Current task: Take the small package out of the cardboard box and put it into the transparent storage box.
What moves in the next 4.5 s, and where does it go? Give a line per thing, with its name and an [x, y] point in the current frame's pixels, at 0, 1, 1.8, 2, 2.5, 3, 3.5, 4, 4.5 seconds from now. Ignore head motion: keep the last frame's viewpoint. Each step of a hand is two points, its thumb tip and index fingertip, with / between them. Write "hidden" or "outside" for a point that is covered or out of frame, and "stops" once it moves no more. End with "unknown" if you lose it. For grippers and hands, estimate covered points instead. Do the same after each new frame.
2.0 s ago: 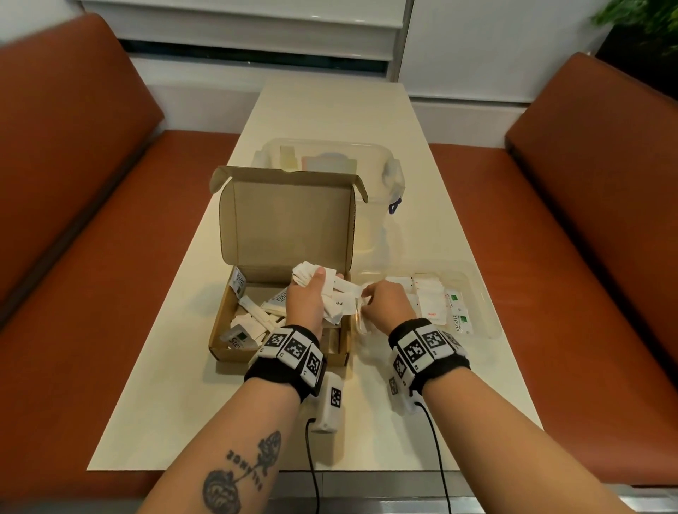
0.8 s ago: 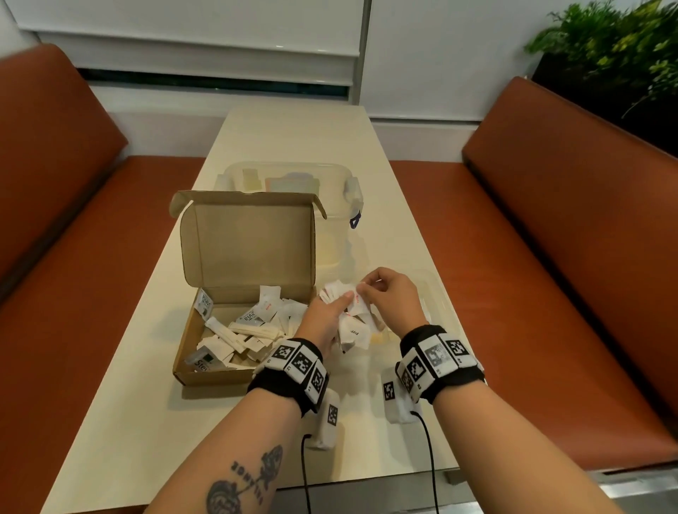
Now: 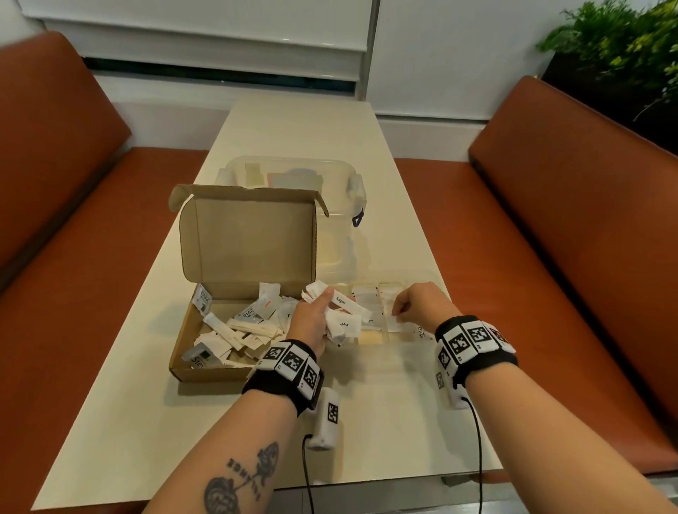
bunch of white packets: [339, 313] [338, 313] [313, 314] [306, 314] [304, 316] [311, 313] [337, 306] [340, 297] [362, 301]
white stick packet: hidden hidden [358, 296] [345, 304] [340, 315] hidden hidden hidden hidden
left hand: [333, 291]/[340, 297] [335, 292]/[342, 299] [301, 278]/[313, 279] [294, 277]/[306, 277] [296, 280]/[307, 279] [296, 283]/[308, 292] [323, 279]/[341, 291] [310, 277]/[320, 288] [353, 296]/[362, 295]
right hand: [401, 319]/[394, 317] [356, 292]/[360, 294] [352, 308]/[353, 297] [347, 310]/[340, 305] [345, 313]/[343, 304] [323, 304]/[334, 306] [346, 307]/[349, 292] [368, 298]/[365, 284] [380, 296]/[374, 282]

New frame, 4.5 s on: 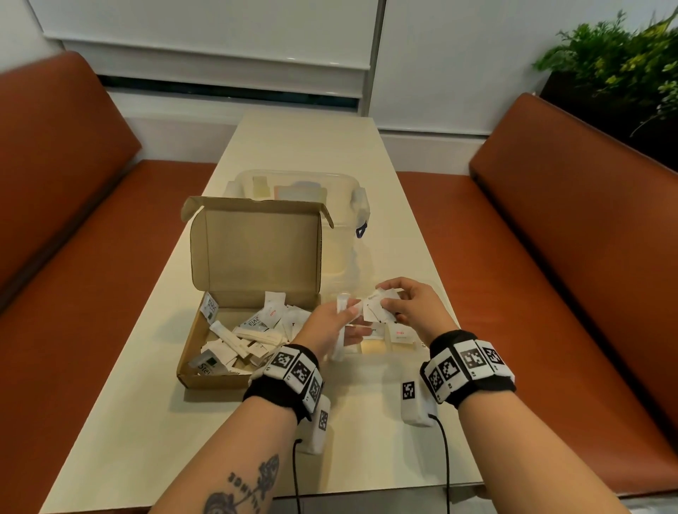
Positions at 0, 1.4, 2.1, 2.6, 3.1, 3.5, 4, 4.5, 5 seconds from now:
bunch of white packets: [366, 311] [365, 310] [362, 311] [357, 314] [336, 311] [328, 315] [326, 317] [328, 308] [350, 304]
small white sachet: hidden hidden hidden [379, 305] [384, 293] [368, 327] [364, 327] hidden hidden
small white printed sachet: hidden hidden hidden hidden [356, 305] [346, 308] [345, 310] [349, 302] [371, 312]
left hand: [356, 305]/[366, 304] [351, 296]/[367, 304] [369, 298]/[373, 301] [379, 319]/[375, 310] [347, 307]/[342, 300] [335, 312]/[331, 305] [336, 311]/[333, 306] [341, 301]/[336, 296] [367, 305]/[368, 302]
right hand: [383, 305]/[377, 291] [377, 293]/[375, 291] [373, 297]/[372, 295] [383, 289]/[382, 290] [389, 289]/[387, 290] [376, 324]/[369, 322] [378, 319]/[371, 320] [356, 296]/[359, 316] [367, 316]/[373, 313]

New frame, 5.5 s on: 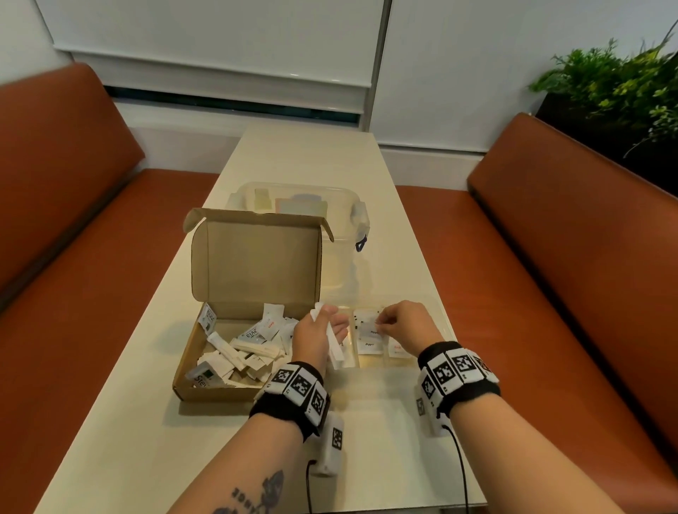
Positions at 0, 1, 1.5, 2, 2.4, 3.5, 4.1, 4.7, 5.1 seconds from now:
white stick packet: hidden hidden [340, 319] [359, 322] [344, 329] hidden hidden hidden hidden
long white stick packet: hidden hidden hidden [317, 345] [310, 343] [315, 340] [331, 330] [345, 308] [347, 310]
left hand: [330, 305]/[339, 310] [325, 309]/[339, 314] [330, 309]/[347, 314] [300, 304]/[319, 305] [291, 304]/[311, 302] [294, 302]/[313, 306] [318, 293]/[334, 309] [208, 315]/[195, 308] [204, 342]/[198, 348]
right hand: [378, 324]/[376, 325] [356, 323]/[360, 327] [341, 330]/[342, 329] [351, 332]/[352, 322] [348, 338]/[338, 328] [328, 318]/[327, 324] [330, 335]/[329, 329] [348, 322]/[347, 319] [349, 321]/[348, 317]

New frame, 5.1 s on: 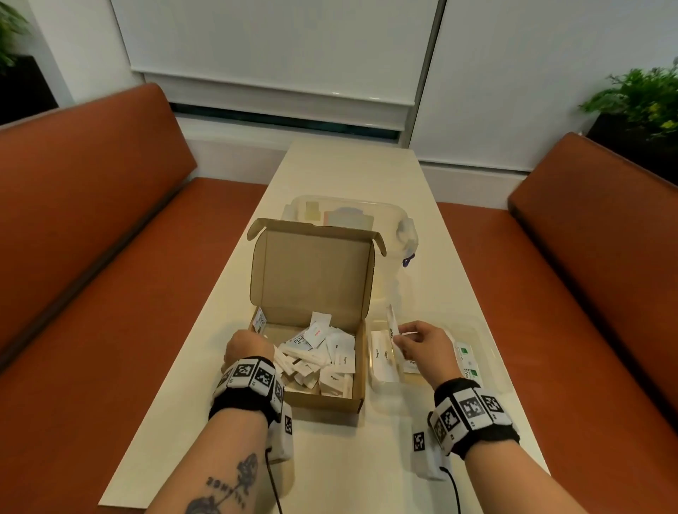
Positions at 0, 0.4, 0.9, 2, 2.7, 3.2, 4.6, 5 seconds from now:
long white stick packet: [394, 324] [392, 351] [385, 349] hidden hidden hidden hidden hidden
left hand: [255, 344]/[249, 349] [258, 342]/[252, 350] [258, 344]/[252, 348] [256, 346]/[253, 348] [253, 346]/[252, 344] [253, 342]/[251, 344] [288, 291]/[276, 282] [326, 308]/[330, 299]
right hand: [396, 336]/[395, 332] [399, 345]/[388, 330] [392, 346]/[381, 340] [320, 359]/[319, 343] [311, 380]/[333, 340] [313, 378]/[331, 335] [329, 322]/[339, 318] [326, 315]/[335, 320]

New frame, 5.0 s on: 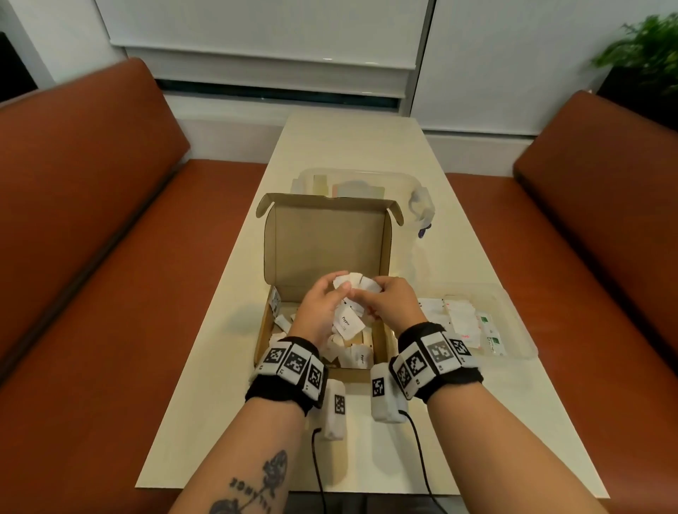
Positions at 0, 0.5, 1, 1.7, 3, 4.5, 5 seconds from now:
bunch of white packets: [354, 289] [335, 310] [335, 305] [325, 311] [339, 310] [386, 314] [403, 318]
left hand: [346, 283]/[349, 274] [323, 308]/[325, 303] [336, 286]/[347, 290] [318, 306]/[319, 298] [342, 299]/[344, 294] [388, 300]/[388, 294] [401, 306]/[403, 297]
right hand: [347, 291]/[356, 295] [361, 276]/[362, 278] [331, 302]/[340, 289] [355, 351]/[349, 341] [350, 301]/[349, 295] [443, 320]/[439, 309] [442, 323]/[433, 323]

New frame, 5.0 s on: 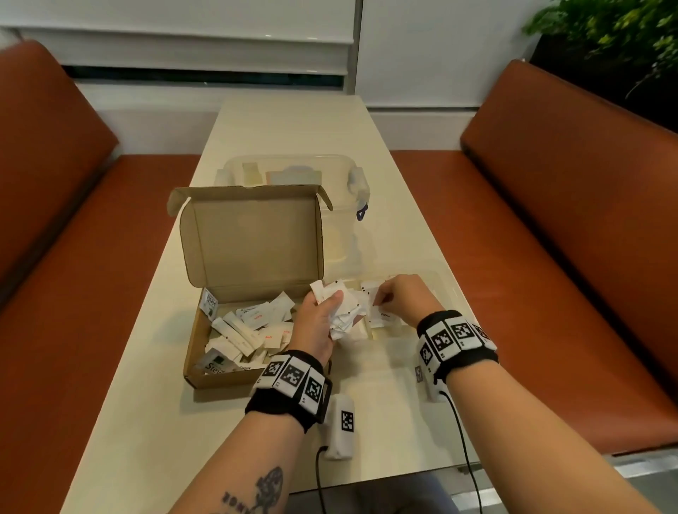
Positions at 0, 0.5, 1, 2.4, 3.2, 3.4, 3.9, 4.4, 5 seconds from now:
bunch of white packets: [343, 306] [345, 308] [345, 307] [363, 302] [357, 303] [352, 301] stops
small white square sachet: hidden hidden hidden hidden hidden [371, 279] [378, 299] [376, 307] [377, 309]
left hand: [340, 294]/[341, 284] [342, 296]/[341, 288] [342, 299]/[342, 291] [351, 284]/[360, 283] [353, 288]/[359, 281] [353, 289]/[354, 279] [347, 290]/[346, 277] stops
right hand: [385, 305]/[376, 307] [387, 309]/[376, 307] [383, 308]/[376, 310] [362, 301]/[377, 271] [362, 295]/[370, 290] [368, 287]/[374, 289] [388, 303]/[384, 299] [384, 308]/[374, 308] [395, 314]/[385, 312]

